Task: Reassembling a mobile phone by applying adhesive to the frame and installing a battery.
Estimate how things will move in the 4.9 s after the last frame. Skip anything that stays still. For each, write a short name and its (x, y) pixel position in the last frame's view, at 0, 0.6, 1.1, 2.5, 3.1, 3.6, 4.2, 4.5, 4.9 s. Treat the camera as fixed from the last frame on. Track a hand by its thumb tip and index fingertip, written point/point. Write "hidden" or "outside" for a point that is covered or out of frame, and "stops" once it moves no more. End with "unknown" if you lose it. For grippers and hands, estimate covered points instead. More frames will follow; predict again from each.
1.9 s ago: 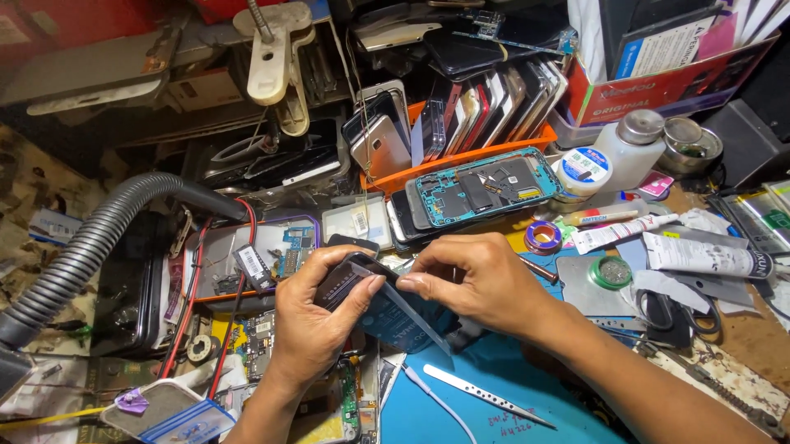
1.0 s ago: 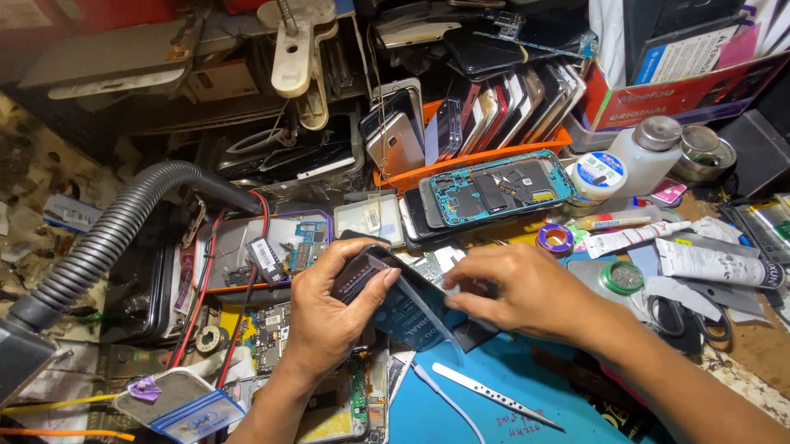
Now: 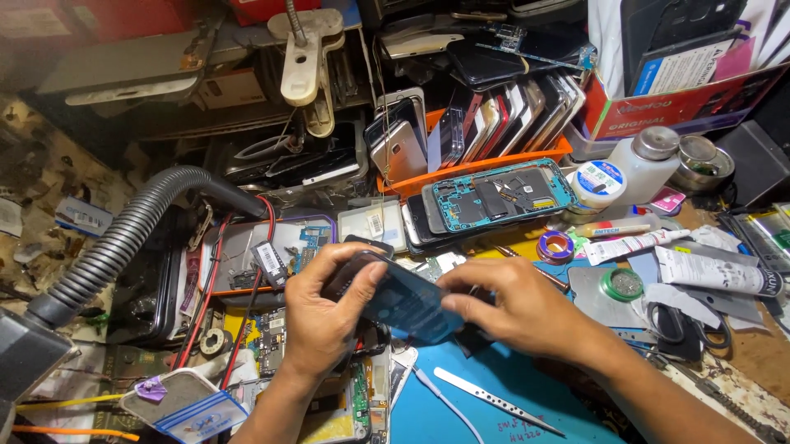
phone frame with Meetoo-labelled screen: (397, 298) (412, 280) (384, 236) (355, 281) (405, 282) (449, 300) (461, 320) (458, 317) (469, 324)
left hand: (377, 269)/(376, 256) (401, 280)/(399, 272) (368, 254)/(376, 243) (317, 248)/(399, 239) (386, 276)/(423, 268) (394, 270)/(378, 221) (455, 341)/(456, 294) (462, 371)/(463, 315) (472, 393)/(478, 329)
right hand: (445, 302)/(440, 296) (443, 235)/(431, 188) (407, 295)/(406, 284) (449, 251)/(438, 238) (404, 361)/(425, 237) (456, 357)/(467, 263) (466, 371)/(474, 283) (473, 387)/(471, 319) (516, 380)/(517, 344)

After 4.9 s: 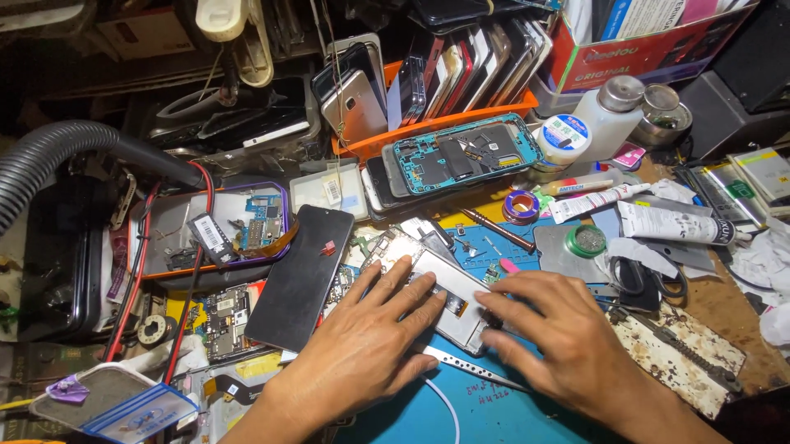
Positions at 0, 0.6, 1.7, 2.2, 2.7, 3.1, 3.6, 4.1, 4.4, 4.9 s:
left hand: (440, 361)/(444, 295) (438, 360)/(448, 302) (457, 368)/(474, 303) (457, 365)/(466, 300) (450, 366)/(464, 302) (451, 364)/(463, 302) (450, 364)/(463, 303) (454, 365)/(448, 290) (441, 345)/(427, 272) (428, 335)/(421, 270)
right hand: (483, 345)/(484, 309) (462, 367)/(462, 315) (634, 339)/(636, 298) (641, 345)/(643, 305) (603, 352)/(601, 317) (589, 356)/(591, 319) (531, 372)/(533, 322) (466, 361)/(465, 314) (464, 355)/(463, 313) (463, 356)/(456, 305)

